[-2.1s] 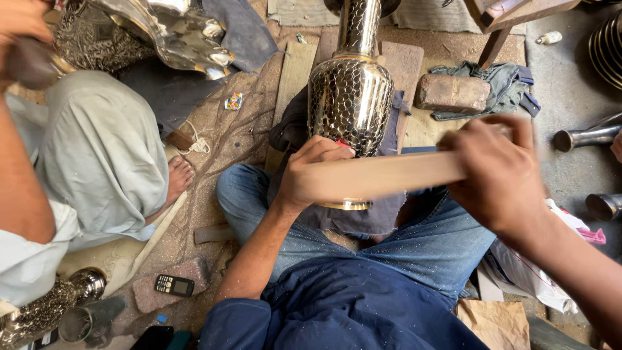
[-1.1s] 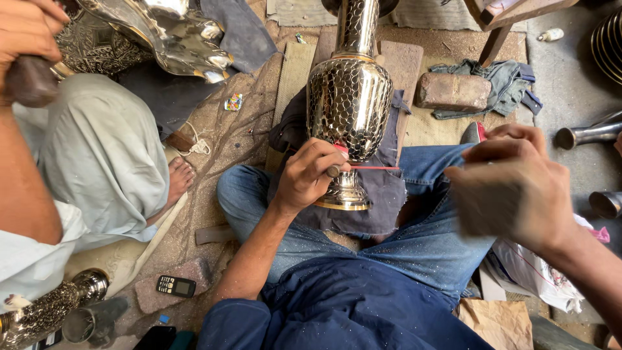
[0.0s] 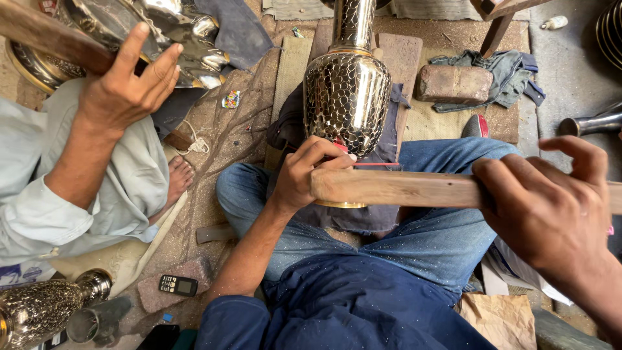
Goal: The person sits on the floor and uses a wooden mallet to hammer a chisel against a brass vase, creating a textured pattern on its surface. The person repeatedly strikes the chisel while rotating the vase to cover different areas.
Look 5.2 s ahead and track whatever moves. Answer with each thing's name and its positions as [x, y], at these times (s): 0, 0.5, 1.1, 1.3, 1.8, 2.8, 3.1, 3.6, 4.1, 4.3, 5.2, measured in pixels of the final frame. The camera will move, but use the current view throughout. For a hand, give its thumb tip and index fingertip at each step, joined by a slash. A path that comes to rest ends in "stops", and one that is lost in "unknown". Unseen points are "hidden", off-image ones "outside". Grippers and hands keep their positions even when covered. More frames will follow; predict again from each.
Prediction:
wooden mallet stick: [457, 192] [516, 195] [455, 142] [567, 152] [439, 144] [566, 146] [565, 151] [487, 127] [562, 130] [520, 138] [524, 115]
small metal chisel: hidden [319, 127] [374, 142] [369, 140] [370, 142] [382, 135] [382, 133] [383, 133] [390, 135] [392, 136] [369, 135]
left hand: [344, 171]/[347, 160] [338, 133]/[334, 120] [370, 146]/[377, 131] [376, 143]/[377, 125] [362, 147]/[370, 134] [379, 149]/[384, 124] [380, 147]/[384, 122] [380, 147]/[383, 121] [384, 149]/[393, 120] [382, 151]/[393, 123] [375, 146]/[379, 127]
right hand: [479, 189]/[490, 180] [417, 200]/[433, 191] [488, 180]/[507, 142] [464, 167]/[481, 151] [457, 184]/[476, 162] [472, 164]/[499, 150] [462, 151]/[484, 140] [468, 174]/[492, 147] [473, 166]/[502, 156] [468, 170]/[490, 156] [468, 173]/[490, 159]

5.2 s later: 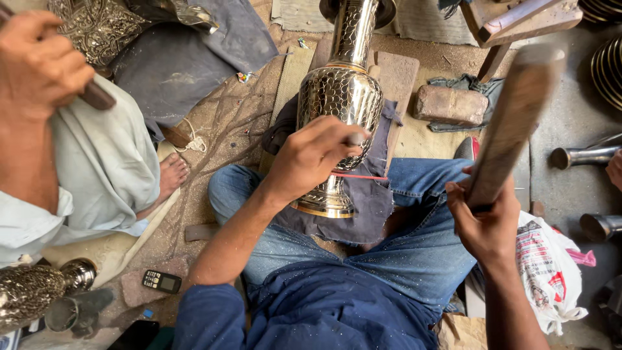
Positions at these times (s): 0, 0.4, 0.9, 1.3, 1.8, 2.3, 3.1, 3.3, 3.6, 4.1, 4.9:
wooden mallet stick: [505, 131] [422, 145] [413, 167] [476, 147] [438, 146] [430, 153] [378, 211] [387, 212] [399, 224] [490, 192] [440, 169]
small metal chisel: [354, 141] [349, 159] [353, 154] [355, 151] [359, 148] [320, 147] [381, 235] [384, 234] [394, 238] [342, 121] [373, 149]
left hand: [359, 152]/[364, 133] [352, 160]/[358, 143] [345, 161]/[356, 150] [349, 159]/[357, 141] [355, 161]/[362, 138] [338, 149]/[340, 144] [371, 244]/[388, 234] [375, 243]/[393, 230] [381, 251]/[407, 235] [345, 138]/[355, 110] [361, 161]/[379, 140]
right hand: [450, 185]/[472, 172] [460, 184]/[479, 153] [440, 183]/[441, 155] [438, 174]/[458, 148] [444, 168]/[459, 147] [462, 196]/[476, 176] [422, 186]/[445, 142] [418, 190]/[440, 145] [445, 205]/[468, 158] [414, 224]/[423, 213] [444, 213]/[466, 187]

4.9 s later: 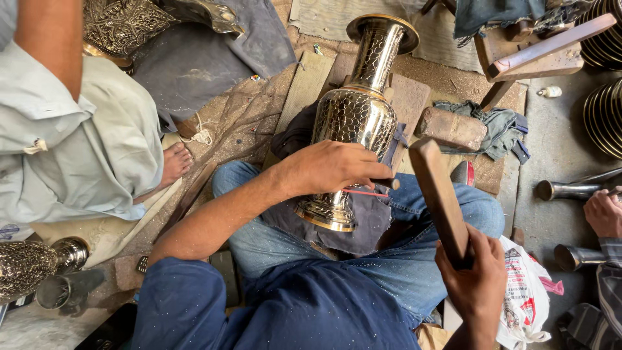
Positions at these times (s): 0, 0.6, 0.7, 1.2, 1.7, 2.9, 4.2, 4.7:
wooden mallet stick: [442, 204] [448, 215] [516, 241] [471, 231] [420, 208] [479, 177] [440, 166] [416, 190]
small metal chisel: [385, 182] [386, 184] [386, 184] [388, 187] [382, 185] [371, 175] stops
left hand: [372, 191]/[392, 174] [372, 188]/[395, 175] [372, 187]/[392, 175] [372, 192]/[391, 180] [373, 194]/[387, 182] [366, 185]/[377, 167] [365, 183]/[379, 166] [355, 182]/[378, 164]
right hand: [440, 246]/[465, 226] [435, 246]/[455, 242] [438, 249]/[457, 242] [434, 246]/[455, 231] [426, 250]/[450, 229] [455, 211]/[472, 191] [450, 211]/[469, 186] [434, 207]/[450, 189]

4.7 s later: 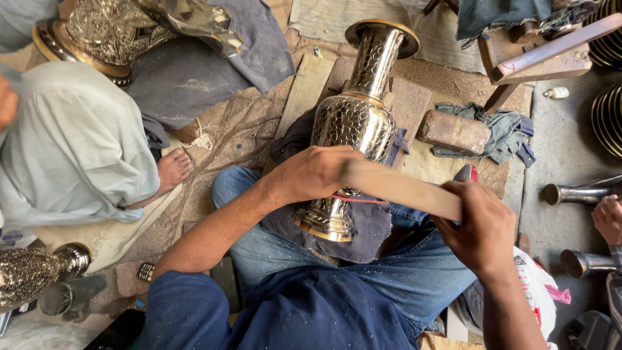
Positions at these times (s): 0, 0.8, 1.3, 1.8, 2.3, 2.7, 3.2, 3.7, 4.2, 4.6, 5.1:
wooden mallet stick: [413, 192] [477, 202] [451, 223] [475, 238] [497, 239] [477, 240] [502, 179] [460, 209] [436, 192] [435, 191] [456, 191]
small metal chisel: [369, 177] [371, 178] [380, 187] [383, 189] [379, 166] [349, 151] [388, 162] [393, 175] stops
left hand: [352, 184]/[374, 166] [363, 193]/[376, 176] [360, 191]/[386, 176] [365, 189]/[390, 178] [370, 176]/[385, 163] [357, 162]/[360, 140] [381, 178]/[396, 150] [378, 183]/[401, 163] [376, 178]/[395, 162] [377, 181]/[399, 170] [373, 188]/[393, 172]
right hand: [432, 209]/[448, 191] [444, 232]/[465, 219] [451, 252]/[471, 245] [437, 250]/[455, 238] [439, 225]/[458, 220] [389, 222]/[402, 201] [442, 220]/[457, 199] [432, 227]/[452, 213] [437, 235]/[459, 219] [437, 232]/[459, 215] [431, 231]/[451, 222]

